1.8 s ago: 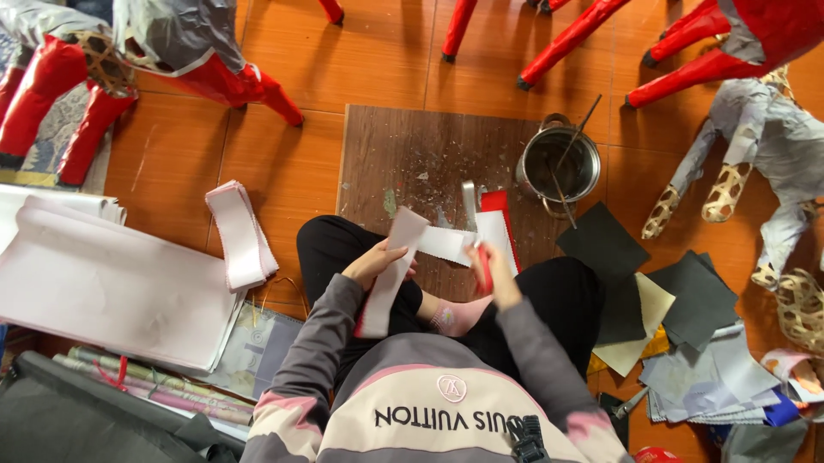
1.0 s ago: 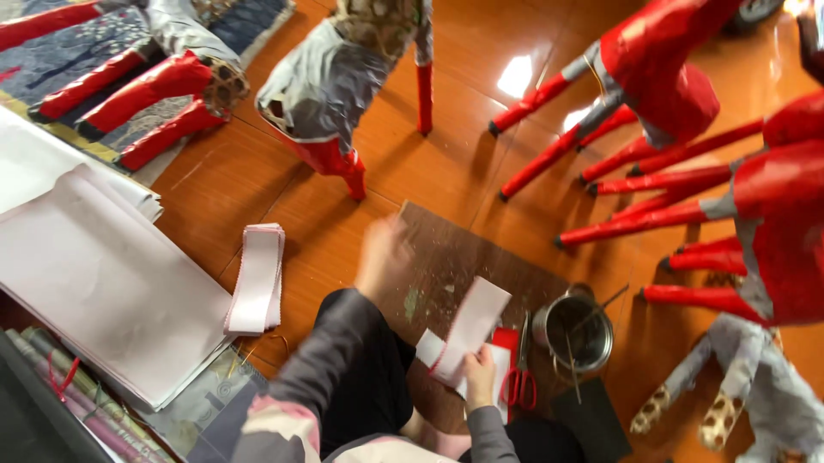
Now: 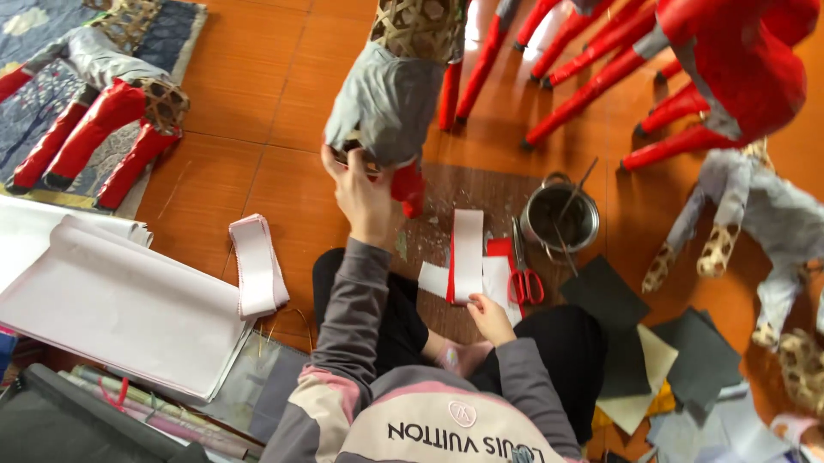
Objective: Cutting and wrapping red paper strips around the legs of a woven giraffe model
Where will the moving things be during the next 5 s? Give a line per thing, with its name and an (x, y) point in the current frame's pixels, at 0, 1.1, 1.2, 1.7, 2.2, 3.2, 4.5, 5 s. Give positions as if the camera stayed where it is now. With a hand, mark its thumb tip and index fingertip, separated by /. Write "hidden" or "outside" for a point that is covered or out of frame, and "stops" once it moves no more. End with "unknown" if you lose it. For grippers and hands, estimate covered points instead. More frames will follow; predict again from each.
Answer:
woven giraffe model with grey body and red legs: (393, 90) (424, 115) stops
thin glue brush with pale tip: (565, 251) (565, 251) (565, 251) (545, 233) (534, 234) (464, 233) (479, 253) (497, 271)
small stack of red-and-white paper strips: (466, 255) (491, 238) (491, 229) stops
red paper strip with white back: hidden (470, 260) (476, 270) (471, 259) (469, 257) (459, 256) (464, 280) (463, 280)
left hand: (392, 165)/(364, 155) (457, 296)/(446, 284) (456, 296)/(448, 289) (455, 282)/(453, 282) (461, 280)/(458, 279) (456, 300)/(459, 293) (456, 303)/(448, 306) (453, 312)/(443, 293)
right hand: (467, 304)/(468, 295) (491, 290)/(495, 285) (535, 263)/(541, 260) (541, 259)/(548, 249) (529, 262)/(527, 252) (486, 260)/(475, 243) (487, 291)/(484, 269) (503, 305)/(499, 283)

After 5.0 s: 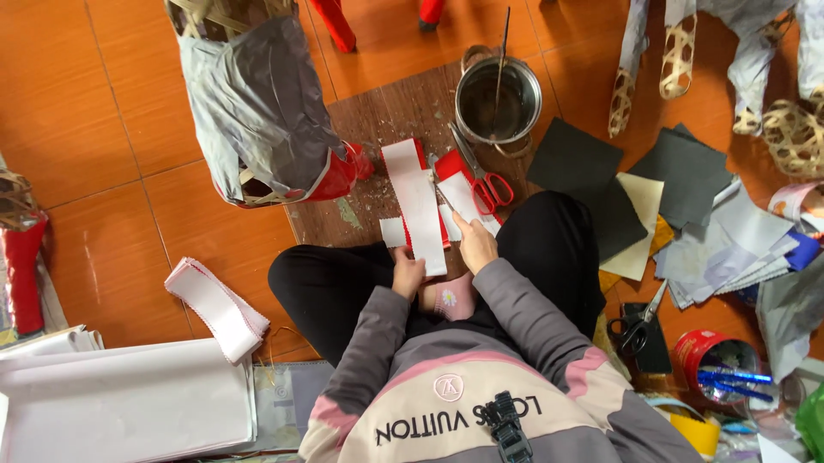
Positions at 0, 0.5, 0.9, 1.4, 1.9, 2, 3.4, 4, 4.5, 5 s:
thin glue brush with pale tip: (445, 202) (447, 185) (499, 142) (498, 152) (498, 152) (498, 152) (498, 152) (498, 152) (485, 142) (476, 138)
red paper strip with white back: (420, 221) (424, 223) (417, 220) (375, 235) (285, 211) (289, 209) (290, 206) (306, 192) stops
left hand: (424, 259)/(407, 243) (421, 269)/(432, 257) (417, 252)/(418, 246) (342, 260)/(333, 253) (189, 217)/(195, 205) (185, 209)/(197, 198) (193, 208)/(191, 171) (221, 232)/(220, 216) (429, 235)/(406, 227) (423, 229)/(410, 217)
right hand: (466, 233)/(453, 212) (468, 217)/(463, 204) (504, 151)/(504, 143) (402, 241)/(396, 225) (333, 189)/(333, 184) (331, 184)/(331, 180) (312, 151)/(316, 103) (388, 141)/(389, 111) (497, 177)/(498, 155) (489, 174)/(480, 169)

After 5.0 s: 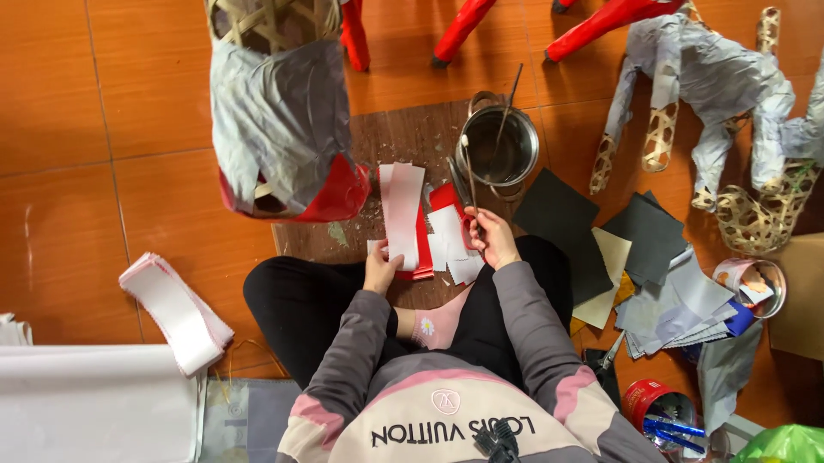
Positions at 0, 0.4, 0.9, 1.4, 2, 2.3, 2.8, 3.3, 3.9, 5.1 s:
thin glue brush with pale tip: (470, 177) (419, 213) (422, 274) (434, 273) (415, 215) (414, 216) (492, 176) (496, 194) stops
red paper strip with white back: (404, 216) (395, 222) (393, 216) (393, 218) (393, 225) (393, 227) (403, 264) (325, 268) (263, 300) (256, 207)
left hand: (404, 256)/(392, 242) (400, 264)/(395, 250) (394, 256)/(395, 254) (395, 260)/(394, 260) (397, 272)/(395, 271) (394, 282)/(383, 262) (393, 270)/(401, 257) (286, 283)/(282, 277) (223, 321)/(219, 317) (160, 190)/(173, 183)
right hand: (477, 213)/(468, 207) (441, 234)/(429, 221) (445, 302)/(435, 290) (449, 294)/(440, 281) (430, 255)/(424, 236) (431, 254)/(424, 234) (484, 215)/(487, 183) (366, 267)/(363, 255) (309, 296)/(304, 280) (330, 189)/(336, 200)

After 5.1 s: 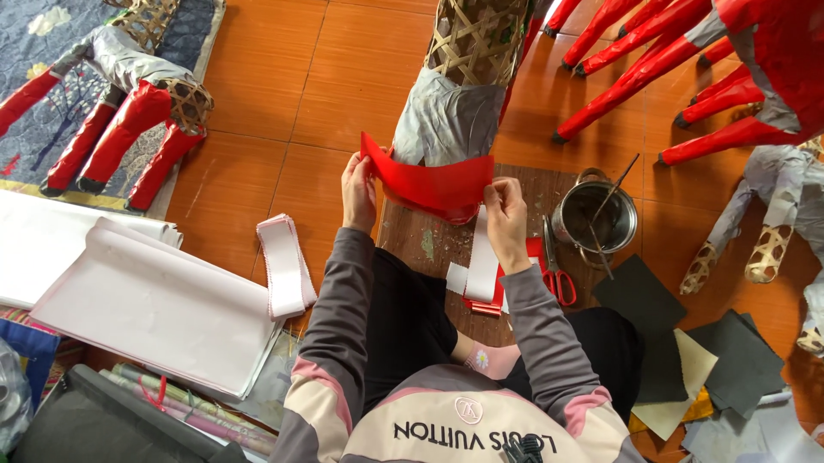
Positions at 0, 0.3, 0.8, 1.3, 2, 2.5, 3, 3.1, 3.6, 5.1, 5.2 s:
thin glue brush with pale tip: (600, 251) (600, 251) (600, 251) (600, 251) (600, 251) (600, 251) (600, 251) (605, 245) (569, 231) (499, 267) (499, 250)
left hand: (368, 153)/(377, 151) (374, 145)/(387, 150) (386, 149)/(390, 150) (371, 156)/(379, 139) (377, 147)/(394, 135) (454, 285)/(456, 284) (468, 283)/(465, 284) (467, 284)/(462, 285) (477, 280)/(464, 273) (466, 286)/(460, 289) (467, 291)/(462, 294)
right hand: (491, 184)/(486, 196) (489, 181)/(483, 194) (483, 179)/(479, 184) (507, 170)/(513, 145) (490, 159)/(502, 138) (476, 287)/(477, 282) (547, 271)/(546, 277) (583, 262)/(589, 260) (559, 265)/(560, 256) (513, 315)/(508, 287) (504, 296)/(502, 267)

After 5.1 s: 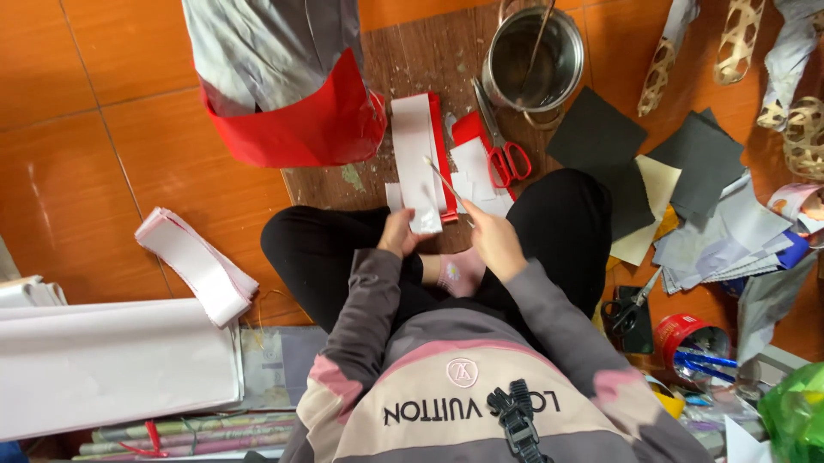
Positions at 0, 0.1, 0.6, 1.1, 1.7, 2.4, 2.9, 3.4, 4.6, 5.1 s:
thin glue brush with pale tip: (445, 183) (438, 160) (426, 164) (532, 95) (544, 117) stops
red paper strip with white back: (416, 165) (419, 166) (418, 166) (419, 171) (413, 202) (241, 140) (284, 85) (296, 85) (297, 91) (288, 101)
left hand: (417, 206)/(413, 207) (421, 212)/(417, 212) (419, 215)/(414, 213) (422, 213)/(417, 210) (410, 216)/(401, 200) (85, 171)/(112, 168) (125, 68)/(172, 108) (167, 60)/(201, 100) (197, 85)/(193, 72) (191, 111)/(199, 70)
right hand: (478, 228)/(463, 198) (461, 208)/(449, 176) (459, 211)/(442, 182) (537, 142)/(532, 125) (427, 217)/(420, 212) (370, 125)/(372, 160) (381, 84)/(386, 132) (383, 90)/(383, 124) (360, 89)/(369, 35) (350, 105)/(344, 42)

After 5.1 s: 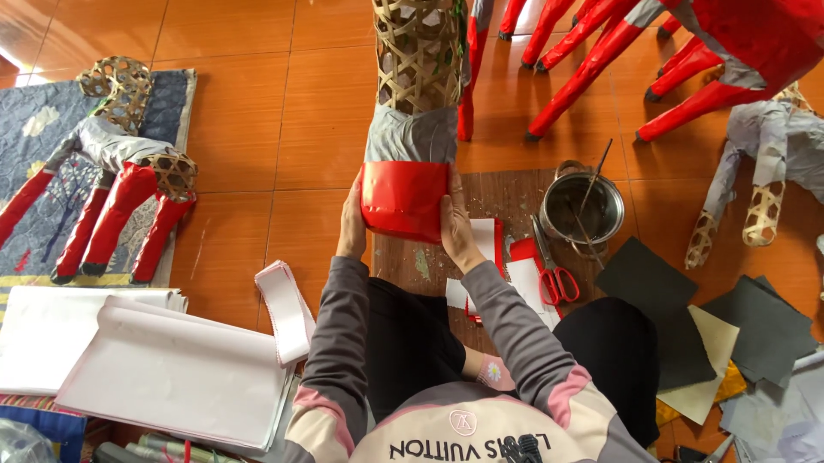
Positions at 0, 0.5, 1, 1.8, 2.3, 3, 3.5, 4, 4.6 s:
thin glue brush with pale tip: (588, 240) (588, 240) (588, 240) (561, 230) (551, 246) (494, 257) (496, 337) (491, 261) (492, 266)
red paper strip with white back: hidden hidden (476, 263) (489, 270) (478, 266) (481, 269) (485, 268) (484, 279) (485, 281)
left hand: (354, 182)/(363, 165) (340, 183)/(356, 169) (471, 300)/(463, 295) (481, 307)/(468, 289) (474, 302)/(464, 290) (474, 299)/(468, 297) (473, 302)/(470, 302) (474, 311)/(470, 310) (474, 313)/(470, 311)
right hand: (444, 193)/(449, 161) (447, 198)/(456, 169) (484, 301)/(485, 301) (557, 268)/(557, 259) (551, 277)/(540, 272) (508, 296)/(501, 281) (524, 376)/(513, 361) (507, 300)/(501, 278) (508, 305)/(501, 281)

